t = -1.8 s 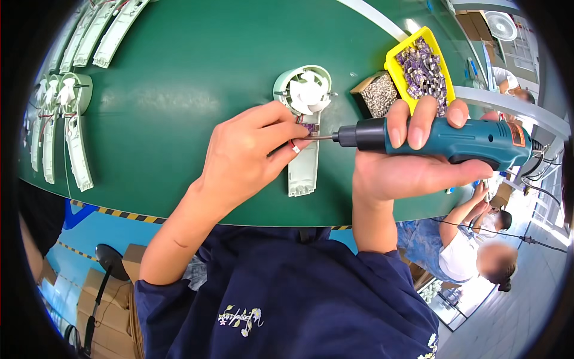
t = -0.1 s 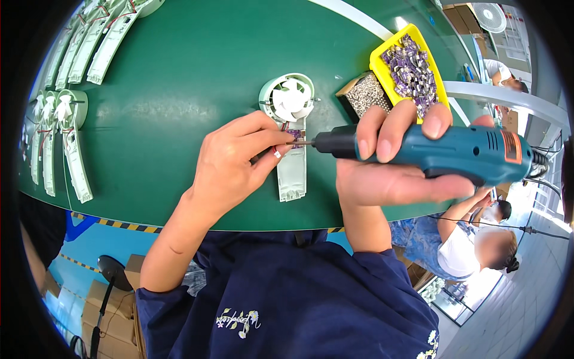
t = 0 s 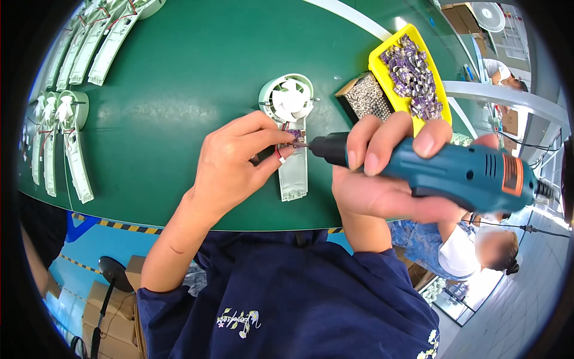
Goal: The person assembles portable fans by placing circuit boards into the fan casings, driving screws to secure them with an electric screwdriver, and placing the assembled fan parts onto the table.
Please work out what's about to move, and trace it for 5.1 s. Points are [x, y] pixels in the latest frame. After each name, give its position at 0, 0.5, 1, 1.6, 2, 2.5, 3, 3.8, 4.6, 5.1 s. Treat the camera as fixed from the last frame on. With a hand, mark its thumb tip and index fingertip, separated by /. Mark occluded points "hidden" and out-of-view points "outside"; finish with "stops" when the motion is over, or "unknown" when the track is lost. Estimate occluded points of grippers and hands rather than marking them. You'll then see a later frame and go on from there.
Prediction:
teal electric screwdriver: [435, 169] [430, 212] [415, 217] [443, 182] [438, 196] [422, 193] [422, 194] [425, 197] [418, 193] [416, 181]
pale green fan casing: [290, 133] [290, 133] [290, 133] [290, 133] [281, 126] [270, 117] [244, 103] hidden hidden hidden
left hand: [285, 149]/[285, 139] [283, 147]/[284, 138] [282, 148]/[283, 140] [282, 146]/[282, 140] [293, 167]/[267, 124] [286, 170]/[264, 126] [238, 142]/[216, 101] unknown
right hand: [460, 242]/[499, 139] [418, 280]/[488, 199] [380, 282]/[480, 205] [432, 230]/[427, 151] [454, 191]/[447, 184] [436, 189]/[430, 182] [431, 191]/[427, 184] [429, 200]/[420, 195] [419, 189]/[416, 187] [423, 173]/[426, 169]

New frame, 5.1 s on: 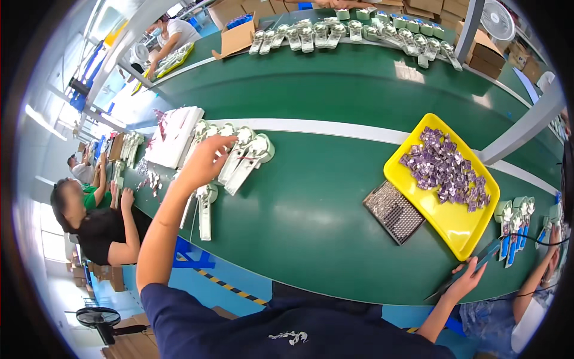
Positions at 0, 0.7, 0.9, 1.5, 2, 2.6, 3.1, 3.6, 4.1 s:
teal electric screwdriver: [468, 267] [479, 270] [481, 260] [474, 271] stops
pale green fan casing: [248, 162] [286, 188] [306, 218] [316, 238] [325, 238] stops
small purple circuit board: hidden hidden hidden hidden [433, 182] [326, 244] [327, 244] [326, 244] [321, 243]
left hand: [228, 152]/[240, 133] [272, 173]/[274, 171] [290, 206]/[291, 203] [302, 227]/[304, 224] [313, 233]/[314, 229] [311, 230]/[313, 227] [313, 229]/[315, 226] [316, 233]/[318, 230] [314, 235]/[314, 234]
right hand: [476, 258]/[483, 253] [475, 260]/[488, 255] [470, 261]/[491, 260] [442, 205]/[443, 189] [434, 192]/[434, 179] [331, 253]/[327, 238] [333, 251]/[328, 238] [329, 251]/[326, 238] [326, 250]/[326, 238]

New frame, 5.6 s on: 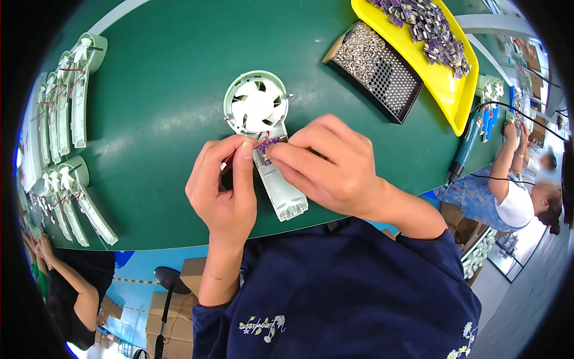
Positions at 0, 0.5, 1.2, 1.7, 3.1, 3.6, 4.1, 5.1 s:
teal electric screwdriver: [465, 149] [465, 149] [465, 149] [470, 139] [508, 103] [516, 110] [474, 221] [454, 208]
left hand: [246, 145]/[244, 141] [246, 144]/[245, 140] [265, 160]/[266, 144] [263, 163]/[264, 150] [251, 163]/[253, 153] [256, 162]/[256, 152] [264, 159]/[264, 150] unknown
right hand: [287, 157]/[279, 147] [286, 159]/[279, 146] [282, 161]/[279, 150] [481, 134]/[489, 127] [514, 147]/[499, 66] [517, 154]/[502, 57] [481, 295]/[549, 195] [458, 280]/[516, 157]

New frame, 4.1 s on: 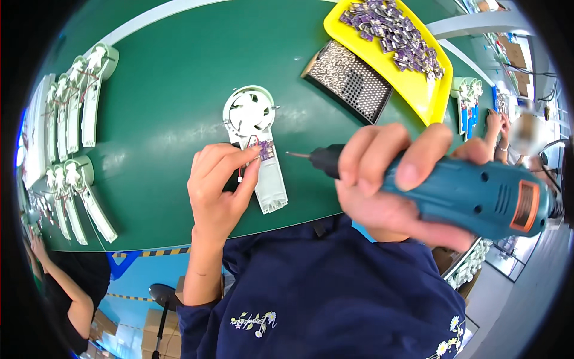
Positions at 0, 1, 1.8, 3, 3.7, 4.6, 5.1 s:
teal electric screwdriver: [435, 187] [409, 174] [400, 218] [450, 109] [459, 112] [452, 120] [451, 115]
pale green fan casing: [259, 148] [259, 148] [259, 148] [258, 118] outside hidden hidden
right hand: [464, 261]/[502, 140] [433, 247]/[446, 110] [386, 281]/[417, 171] [475, 107]/[461, 78] [460, 118]/[447, 89] [453, 143]/[437, 115] [449, 133]/[442, 107]

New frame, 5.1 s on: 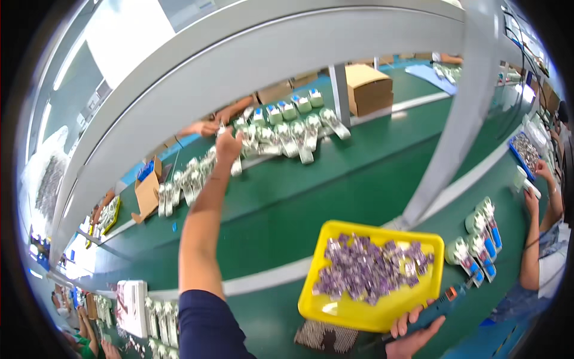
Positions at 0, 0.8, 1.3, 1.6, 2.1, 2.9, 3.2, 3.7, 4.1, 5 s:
teal electric screwdriver: [430, 312] [434, 344] [434, 352] [429, 353] [451, 355] [455, 318] [467, 298] [449, 312] [437, 331] [437, 331]
pale green fan casing: [208, 324] [208, 324] [208, 324] [208, 324] [208, 324] [225, 312] [225, 313] outside outside outside
left hand: [240, 132]/[231, 128] outside unknown
right hand: [443, 317]/[432, 299] [465, 337]/[455, 318] [464, 345]/[454, 326] [456, 345]/[444, 328] [474, 346]/[464, 332] [461, 297]/[464, 288] [459, 299]/[473, 288] [441, 322]/[458, 308] [398, 303]/[400, 291] outside

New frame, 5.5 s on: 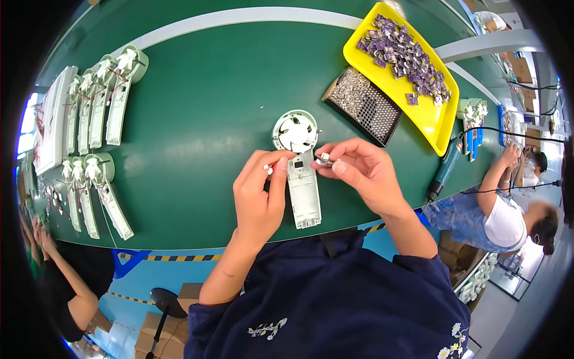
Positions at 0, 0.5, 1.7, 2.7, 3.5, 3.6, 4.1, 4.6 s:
teal electric screwdriver: [445, 171] [445, 171] [445, 171] [495, 176] [475, 122] [477, 125] [458, 203] [421, 225]
small purple circuit board: [325, 161] [305, 169] [305, 173] [306, 168] stops
left hand: [282, 160]/[289, 155] [285, 158]/[290, 156] [299, 181]/[299, 169] [290, 183]/[291, 173] [290, 180]/[289, 172] [289, 181]/[289, 172] [295, 177]/[298, 167] [298, 176]/[301, 165]
right hand: [334, 168]/[330, 157] [309, 179]/[307, 161] [313, 184]/[311, 161] [511, 206]/[512, 156] [478, 161]/[468, 81] [471, 164]/[466, 81] [482, 265]/[515, 164] [410, 285]/[461, 180]

